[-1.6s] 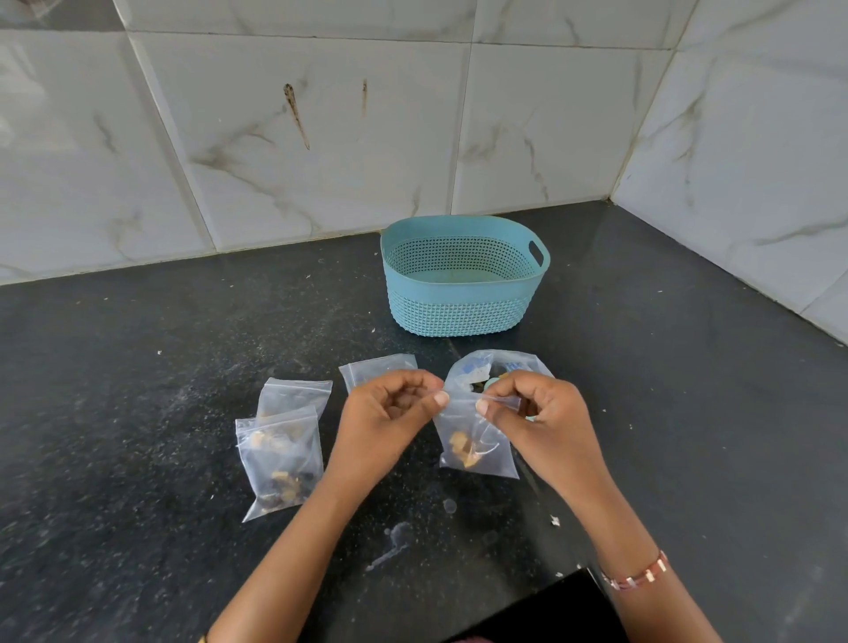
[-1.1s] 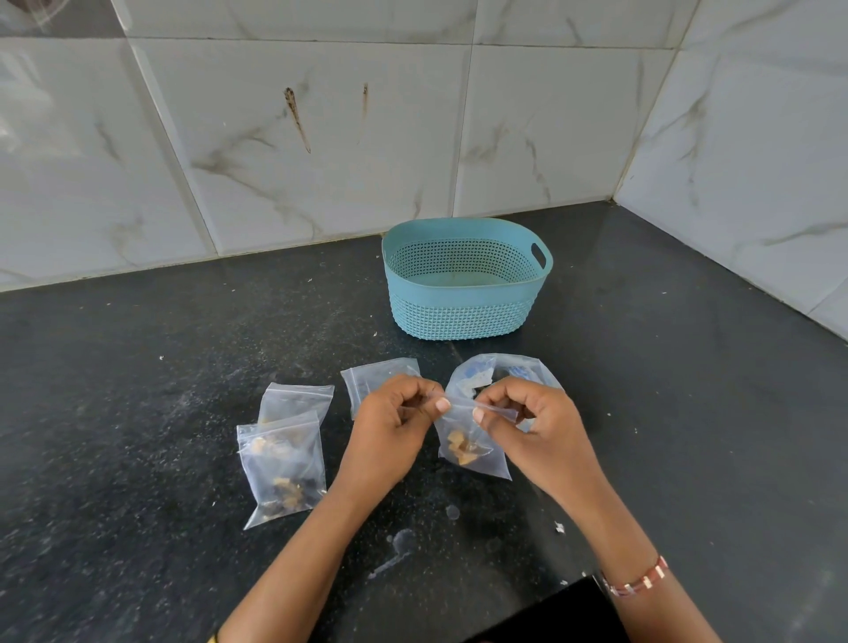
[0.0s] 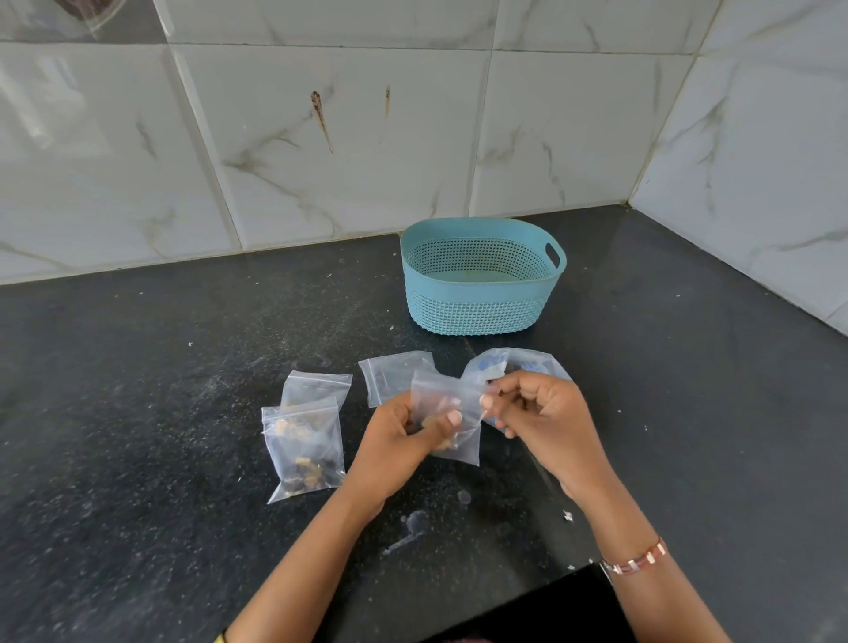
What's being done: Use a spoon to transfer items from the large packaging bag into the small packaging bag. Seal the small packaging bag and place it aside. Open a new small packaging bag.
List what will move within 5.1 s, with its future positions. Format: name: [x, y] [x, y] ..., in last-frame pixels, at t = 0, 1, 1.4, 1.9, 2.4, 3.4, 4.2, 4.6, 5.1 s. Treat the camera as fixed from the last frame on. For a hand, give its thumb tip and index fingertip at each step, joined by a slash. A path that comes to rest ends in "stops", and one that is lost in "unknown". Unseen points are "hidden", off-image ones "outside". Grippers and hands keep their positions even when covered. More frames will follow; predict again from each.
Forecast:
small clear zip bag: [448, 414] [325, 442] [332, 423] stops
small clear zip bag: [394, 374] [394, 374] [369, 375] [394, 362] [382, 356] [441, 375] [463, 383] [461, 384] [468, 395]
left hand: [457, 414]/[460, 412] [303, 422]/[314, 406] [325, 358]/[338, 342] [365, 361]/[379, 349] [370, 365]/[369, 354] [437, 388]/[439, 382] [491, 424]/[472, 357] [474, 402]/[470, 363] [475, 403]/[481, 382]
right hand: [476, 399]/[477, 396] [347, 388]/[343, 389] [375, 380]/[388, 380] [369, 389]/[391, 385] [408, 377]/[408, 387] [463, 376]/[461, 376] [476, 368]/[490, 372] [506, 350]/[516, 368] [535, 387]/[537, 389]

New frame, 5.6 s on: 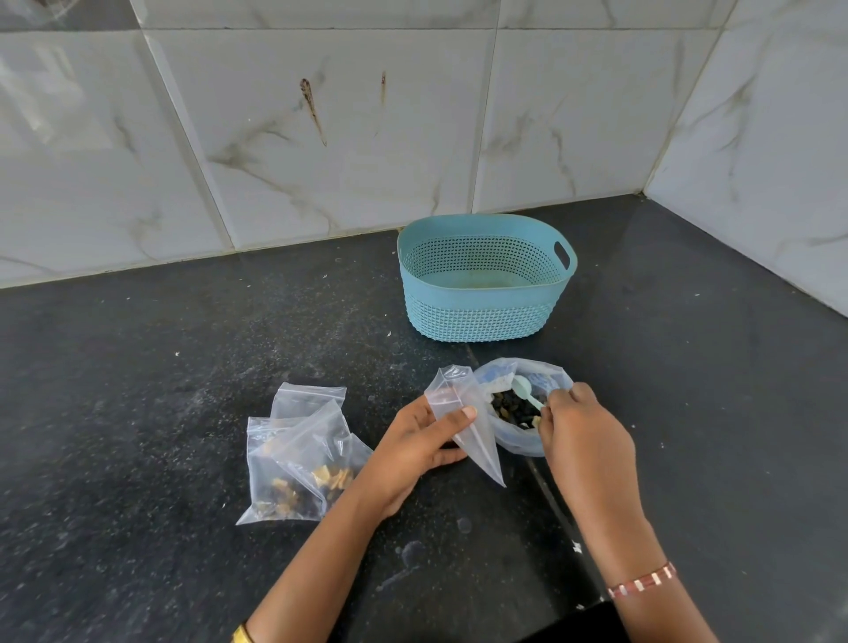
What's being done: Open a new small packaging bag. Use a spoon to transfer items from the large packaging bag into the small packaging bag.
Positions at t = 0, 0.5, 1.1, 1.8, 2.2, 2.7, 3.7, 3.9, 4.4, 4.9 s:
mint green measuring spoon: [533, 399] [529, 400] [516, 416] [535, 411] [549, 417] [551, 399] [536, 372] [562, 403] [522, 394] [523, 412]
left hand: [472, 416]/[482, 398] [474, 407]/[481, 397] [461, 397]/[475, 391] [467, 412]/[475, 391] [475, 427]/[473, 395] [479, 431]/[478, 397] [473, 429]/[470, 395] [472, 426]/[476, 402] [467, 421]/[478, 402] [467, 416]/[478, 398]
right hand: [542, 415]/[548, 418] [529, 436]/[535, 438] [525, 407]/[517, 407] [549, 415]/[540, 414] [569, 417]/[556, 421] [570, 401]/[558, 405] [555, 373]/[543, 369] [576, 399]/[567, 409] [549, 450]/[540, 425] [539, 405]/[523, 401]

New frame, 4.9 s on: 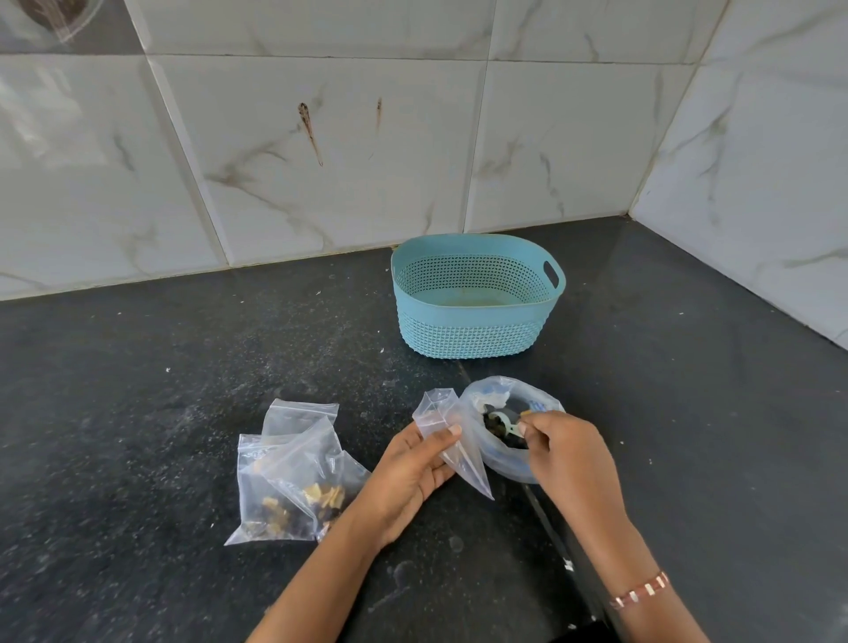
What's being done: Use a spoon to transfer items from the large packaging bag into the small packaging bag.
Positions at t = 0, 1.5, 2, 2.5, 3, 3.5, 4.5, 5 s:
small clear zip bag: [452, 437] [451, 435] [446, 433] [429, 431] [446, 440] [444, 433] [459, 434] [456, 436]
mint green measuring spoon: [514, 428] [522, 408] [468, 414] [547, 420] [514, 431] [510, 435] [543, 431] [526, 413]
left hand: [459, 433]/[470, 415] [467, 445]/[467, 407] [459, 442]/[459, 409] [447, 437]/[451, 414] [457, 437]/[465, 419] [468, 421]/[483, 405] [484, 441]/[484, 409] [483, 444]/[479, 407]
right hand: [530, 421]/[514, 418] [536, 406]/[523, 410] [492, 433]/[491, 417] [558, 419]/[551, 420] [528, 456]/[525, 460] [522, 429]/[509, 426] [560, 433]/[548, 431] [544, 411]/[533, 412]

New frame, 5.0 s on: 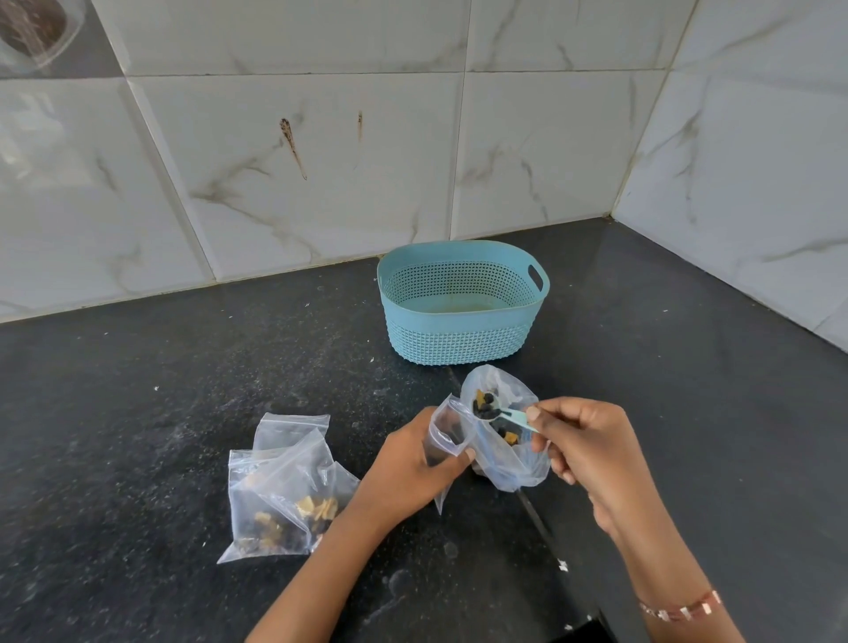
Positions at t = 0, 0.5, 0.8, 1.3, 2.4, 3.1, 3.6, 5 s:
small clear zip bag: [447, 441] [444, 442] [443, 441] [441, 433] [418, 458] [417, 460] [420, 455] [417, 484]
mint green measuring spoon: [514, 416] [464, 421] [463, 424] [529, 401] hidden hidden hidden hidden
left hand: [474, 449]/[468, 412] [468, 448]/[463, 415] [468, 450]/[464, 416] [462, 447]/[444, 417] [410, 425]/[437, 424] [424, 431]/[408, 447] [428, 428]/[419, 442] [424, 439]/[435, 435]
right hand: [532, 413]/[520, 415] [494, 437]/[494, 417] [489, 434]/[481, 421] [548, 405]/[538, 397] [457, 414]/[454, 419] [448, 429]/[449, 431] [442, 431]/[443, 429] [449, 433]/[451, 439]

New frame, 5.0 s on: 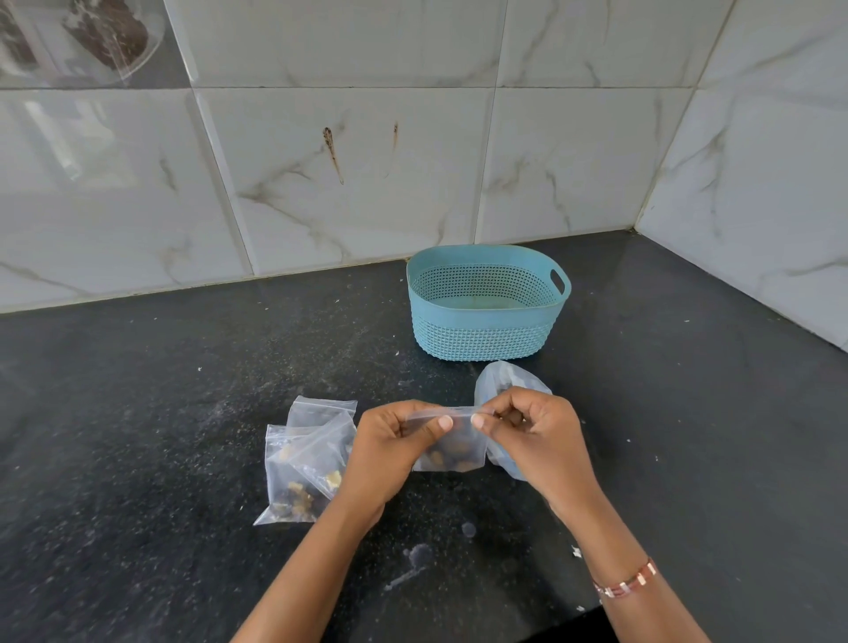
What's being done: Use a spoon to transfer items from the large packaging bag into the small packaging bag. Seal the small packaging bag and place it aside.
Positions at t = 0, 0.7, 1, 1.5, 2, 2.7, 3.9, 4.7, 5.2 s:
small clear zip bag: [449, 439] [412, 455] [378, 458] [403, 451] stops
large clear bag with blue zipper: [507, 399] [507, 399] [507, 399] [507, 399] [528, 427] [517, 433] [529, 436] [551, 407] [512, 363]
mint green measuring spoon: hidden [524, 445] [524, 445] [524, 445] [601, 427] hidden [591, 461] stops
left hand: [448, 421]/[459, 417] [400, 431]/[427, 429] [347, 422]/[363, 398] [441, 395]/[453, 376] [502, 428]/[499, 426] [482, 441]/[481, 409] [485, 407]/[487, 394] [506, 405]/[520, 381] [448, 356]/[458, 341]
right hand: [472, 416]/[474, 421] [436, 404]/[428, 409] [396, 398]/[385, 401] [520, 381]/[509, 373] [613, 428]/[607, 429] [561, 413]/[558, 424] [536, 413]/[531, 417] [596, 395]/[582, 374] [539, 362]/[561, 382]

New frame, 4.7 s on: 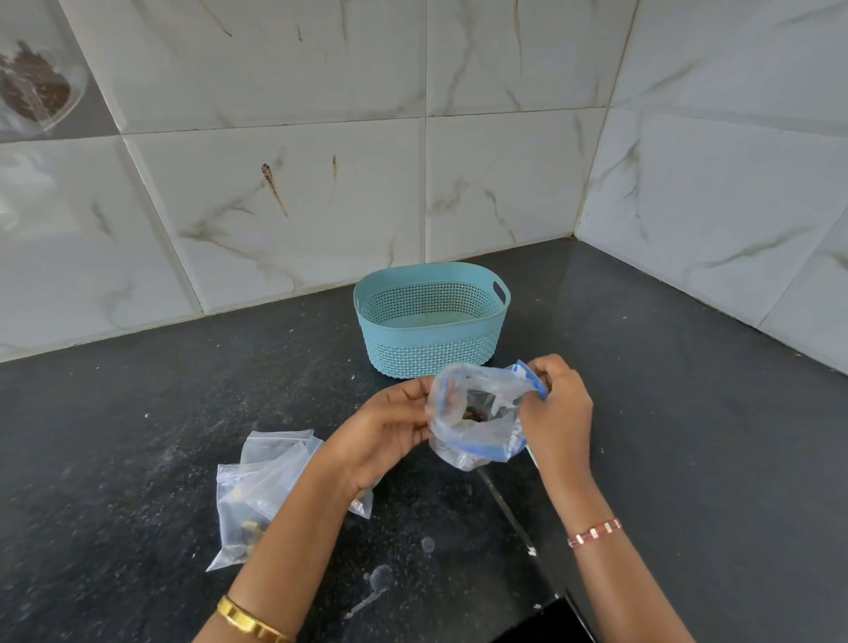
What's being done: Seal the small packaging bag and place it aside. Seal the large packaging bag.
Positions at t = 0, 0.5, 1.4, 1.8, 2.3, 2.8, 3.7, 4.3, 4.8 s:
large clear bag with blue zipper: [478, 415] [441, 376] [440, 397] [442, 395] [452, 387] [455, 404] [458, 402] [460, 404] [460, 391]
left hand: [447, 418]/[460, 392] [395, 375]/[403, 360] [412, 392]/[408, 359] [391, 392]/[404, 370] [421, 367]/[427, 379] [449, 454]/[440, 377] [426, 440]/[443, 418] [449, 442]/[449, 407] [450, 436]/[441, 414]
right hand: [535, 397]/[520, 379] [479, 372]/[501, 388] [491, 390]/[492, 391] [513, 379]/[508, 378] [429, 417]/[425, 389] [451, 391]/[442, 401] [504, 392]/[506, 396] [414, 353]/[436, 322] [403, 337]/[447, 337]

